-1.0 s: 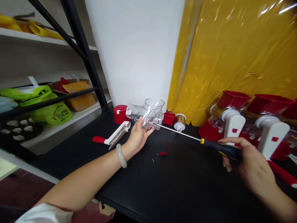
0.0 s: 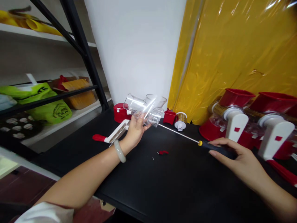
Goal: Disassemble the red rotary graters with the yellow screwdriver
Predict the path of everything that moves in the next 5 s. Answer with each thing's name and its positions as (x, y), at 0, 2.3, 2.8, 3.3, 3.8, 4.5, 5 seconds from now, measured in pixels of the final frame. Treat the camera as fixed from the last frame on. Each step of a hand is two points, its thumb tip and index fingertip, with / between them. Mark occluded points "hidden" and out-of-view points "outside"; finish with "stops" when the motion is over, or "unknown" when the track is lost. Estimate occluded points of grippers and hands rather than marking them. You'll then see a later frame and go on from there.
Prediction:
yellow and black screwdriver: (200, 143) hidden (203, 140) (199, 141) (201, 139) (206, 139) (206, 141)
left hand: (144, 113)/(144, 111) (138, 110)/(149, 110) (140, 111)/(151, 112) (141, 113)/(148, 113) (141, 112)/(148, 113) (142, 118)/(140, 114) (140, 114)/(141, 112)

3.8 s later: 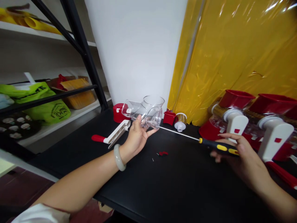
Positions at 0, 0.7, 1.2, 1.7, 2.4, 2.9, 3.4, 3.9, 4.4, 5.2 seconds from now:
yellow and black screwdriver: (200, 141) (206, 140) (206, 143) (210, 141) (208, 149) (213, 142) (221, 141) (215, 144) (209, 139) (199, 132)
clear plastic grater housing: (146, 112) (143, 109) (142, 111) (143, 109) (155, 127) (149, 117) (151, 112) (153, 114) (149, 116) (143, 94)
left hand: (141, 113)/(148, 113) (142, 119)/(140, 115) (140, 115)/(141, 113) (140, 111)/(142, 110) (156, 139)/(148, 126) (141, 114)/(147, 116) (136, 110)/(149, 109) (139, 113)/(151, 113) (141, 114)/(147, 112) (141, 90)/(140, 96)
right hand: (231, 144)/(222, 139) (230, 134)/(216, 140) (228, 138)/(219, 141) (227, 140)/(226, 147) (226, 144)/(226, 148) (239, 141)/(233, 144) (255, 145)/(245, 143) (245, 148)/(238, 145) unknown

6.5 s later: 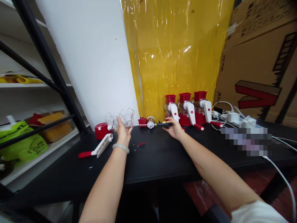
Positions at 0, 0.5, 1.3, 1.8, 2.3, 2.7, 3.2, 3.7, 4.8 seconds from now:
yellow and black screwdriver: (156, 125) (156, 126) (152, 126) (151, 128) (149, 131) (148, 134) (150, 133) (164, 117) (160, 122)
clear plastic grater housing: (121, 118) (119, 118) (116, 116) (116, 116) (113, 111) (112, 109) (112, 110) (123, 117) (132, 117)
left hand: (118, 117)/(120, 118) (113, 117)/(116, 119) (119, 116)/(121, 115) (117, 116)/(120, 114) (109, 116)/(121, 113) (105, 117)/(119, 113) (107, 117)/(120, 112) (131, 124)/(126, 124) (144, 123)/(136, 125)
right hand: (167, 119)/(167, 120) (163, 120)/(163, 122) (158, 125)/(161, 122) (157, 131)/(158, 127) (151, 133)/(154, 134) (150, 134)/(151, 140) (149, 140)/(153, 140) (158, 123)/(161, 125) (150, 128)/(149, 126)

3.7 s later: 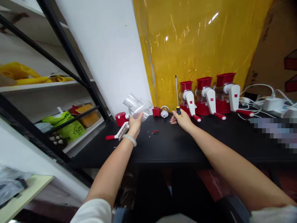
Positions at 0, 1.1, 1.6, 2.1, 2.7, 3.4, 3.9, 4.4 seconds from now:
yellow and black screwdriver: (178, 105) (173, 110) (170, 114) (173, 111) (177, 121) (180, 124) stops
clear plastic grater housing: (137, 106) (144, 106) (144, 108) (141, 110) (139, 112) (134, 111) stops
left hand: (144, 112)/(140, 112) (157, 112)/(149, 113) (149, 111)/(148, 113) unknown
right hand: (171, 111)/(173, 114) (162, 116)/(161, 114) (164, 118)/(163, 117) (173, 112)/(173, 116) (176, 123)/(177, 121) (179, 126)/(181, 123) stops

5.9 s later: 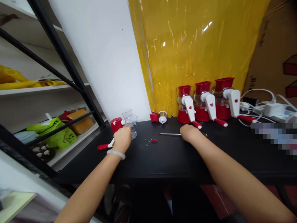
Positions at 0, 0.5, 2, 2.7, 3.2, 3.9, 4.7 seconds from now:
yellow and black screwdriver: (181, 134) hidden (226, 129) (224, 125) (223, 120) stops
red food pusher: (185, 90) (185, 90) (166, 89) (172, 103) (159, 83) (148, 117) (152, 120)
white crank with red grip: (190, 111) (190, 111) (160, 120) (154, 131) (154, 128) stops
metal grating drum: (182, 100) (182, 100) (172, 100) (173, 118) (173, 115) stops
clear plastic grater housing: (183, 103) (183, 103) (171, 102) (174, 118) (172, 111) stops
red grater base: (184, 117) (184, 117) (174, 121) (172, 139) stops
left hand: (128, 131)/(129, 132) (152, 114)/(149, 110) (165, 105)/(160, 98) (165, 122)/(166, 109) (165, 102)/(151, 76) (149, 117)/(148, 114) (154, 121)/(151, 117)

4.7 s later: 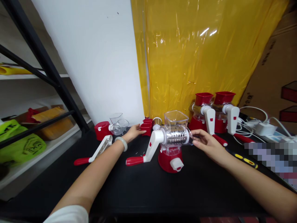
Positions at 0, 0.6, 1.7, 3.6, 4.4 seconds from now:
white crank with red grip: (151, 149) (155, 141) (120, 138) (124, 158) (124, 158)
metal grating drum: (176, 136) (176, 136) (180, 132) hidden (166, 124)
red grater base: (170, 160) (170, 160) (170, 160) (170, 160) (175, 155)
left hand: (148, 131)/(144, 125) (163, 139)/(159, 131) (124, 121)/(127, 119) (172, 171)/(163, 141) (177, 167)/(166, 145)
right hand: (191, 142)/(190, 136) (181, 143)/(173, 134) (185, 138)/(181, 133) unknown

